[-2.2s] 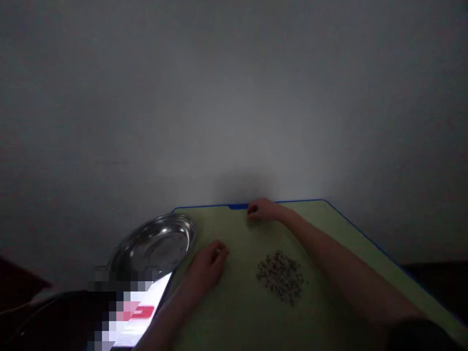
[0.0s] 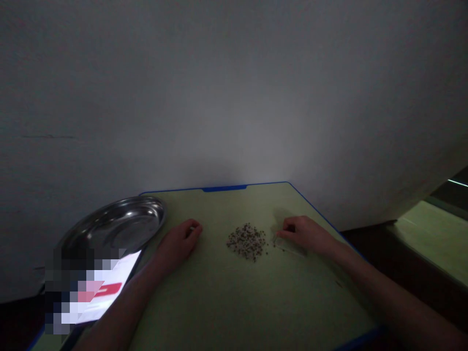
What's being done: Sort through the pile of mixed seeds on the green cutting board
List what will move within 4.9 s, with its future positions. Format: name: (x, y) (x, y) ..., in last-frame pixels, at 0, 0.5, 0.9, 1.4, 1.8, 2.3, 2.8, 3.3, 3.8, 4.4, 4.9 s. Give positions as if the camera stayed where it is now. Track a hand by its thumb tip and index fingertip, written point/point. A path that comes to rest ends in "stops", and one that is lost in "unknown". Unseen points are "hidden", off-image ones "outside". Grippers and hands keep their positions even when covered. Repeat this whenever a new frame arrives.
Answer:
clear plastic protractor: (287, 242) (286, 240) (282, 264) (268, 273) (254, 283) (259, 281) (261, 293) (284, 296) (277, 290) (258, 334) outside
right hand: (279, 232)/(287, 238) (279, 228)/(289, 236) (270, 249)/(281, 258) (253, 259)/(268, 267) (237, 282)/(255, 282) (244, 282)/(264, 277) (246, 288)/(265, 287) (264, 297)/(283, 295) (258, 287)/(279, 285) (237, 334)/(258, 325) outside

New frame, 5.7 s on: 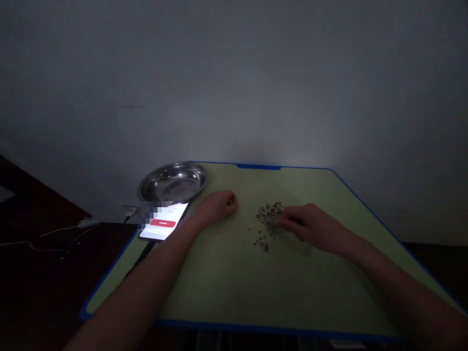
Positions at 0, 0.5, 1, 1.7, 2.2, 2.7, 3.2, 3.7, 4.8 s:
clear plastic protractor: (291, 235) (283, 228) (277, 248) (293, 233) (299, 241) (302, 241) (296, 240) (293, 243) (301, 251)
left hand: (235, 205)/(235, 207) (237, 195)/(230, 201) (244, 199)/(234, 197) (243, 202)/(236, 192) stops
right hand: (277, 221)/(290, 233) (271, 214)/(285, 224) (267, 239)/(280, 248) (278, 221)/(289, 231) (280, 231)/(297, 240) (283, 231)/(300, 241) (279, 231)/(296, 241) (276, 233)/(292, 242) (280, 245)/(299, 252)

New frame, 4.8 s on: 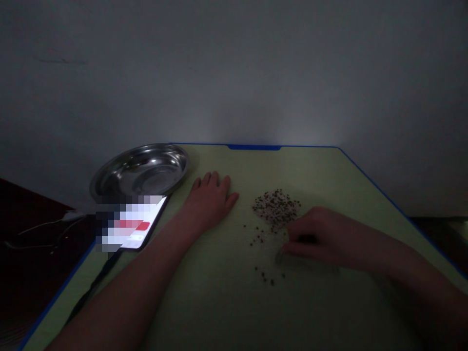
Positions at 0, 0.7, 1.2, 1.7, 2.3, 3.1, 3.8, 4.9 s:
clear plastic protractor: (309, 256) (299, 264) (298, 271) (295, 273) (296, 278) (295, 281) (295, 301) (293, 265)
right hand: (283, 249)/(305, 256) (274, 258)/(298, 263) (274, 267)/(297, 271) (271, 270)/(296, 273) (271, 274)/(295, 278) (272, 278)/(298, 279) (271, 298)/(297, 298) (273, 253)/(298, 261)

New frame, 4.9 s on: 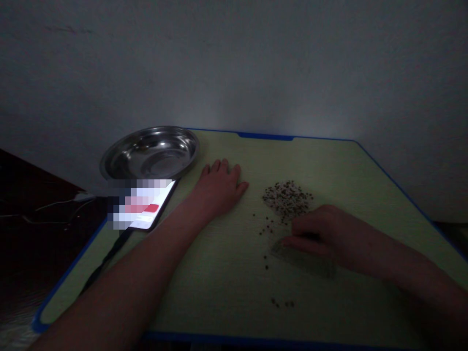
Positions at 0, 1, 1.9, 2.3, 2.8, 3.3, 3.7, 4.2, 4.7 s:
clear plastic protractor: (303, 255) (302, 250) (289, 263) (274, 264) (282, 314) (283, 328) (305, 271) (286, 246) (292, 244)
right hand: (283, 242)/(308, 252) (284, 236)/(308, 247) (269, 251)/(291, 256) (256, 256)/(276, 253) (258, 308)/(277, 296) (257, 322)/(279, 313) (292, 259)/(311, 264) (274, 225)/(285, 238) (281, 225)/(292, 239)

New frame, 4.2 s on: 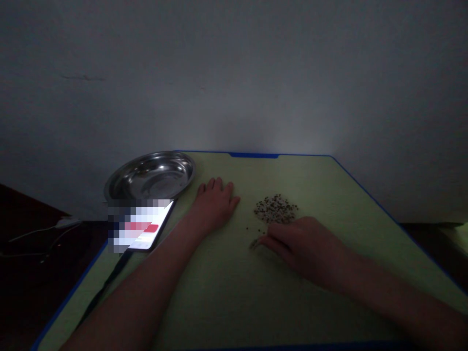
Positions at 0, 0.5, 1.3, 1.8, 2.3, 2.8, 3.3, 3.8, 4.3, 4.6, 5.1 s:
clear plastic protractor: (278, 255) (284, 254) (291, 230) (276, 225) (258, 243) (286, 245) (281, 246) (286, 252) (287, 261) (289, 259) (289, 266)
right hand: (266, 237)/(277, 249) (273, 236)/(284, 249) (279, 217)/(288, 226) (264, 211)/(274, 217) (245, 232)/(257, 228) (271, 232)/(285, 240) (271, 234)/(284, 246) (273, 241)/(289, 252) (274, 250)/(290, 258) (275, 248)/(292, 258) (274, 254)/(292, 264)

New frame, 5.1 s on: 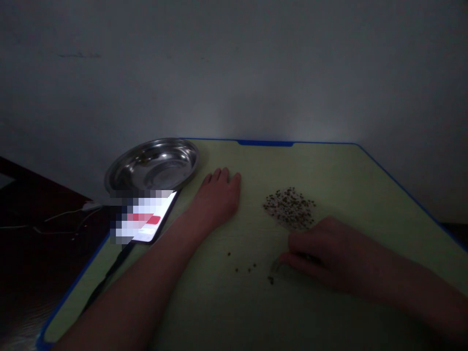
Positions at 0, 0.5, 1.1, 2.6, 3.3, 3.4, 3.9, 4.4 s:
clear plastic protractor: (302, 270) (303, 280) (303, 277) (308, 271) (296, 274) (294, 269) (290, 260) (286, 269)
right hand: (285, 256)/(306, 268) (286, 267)/(307, 280) (285, 265)/(308, 278) (289, 259)/(312, 271) (279, 255)/(296, 268) (279, 247)/(297, 260) (278, 237)/(293, 251) (272, 251)/(292, 270)

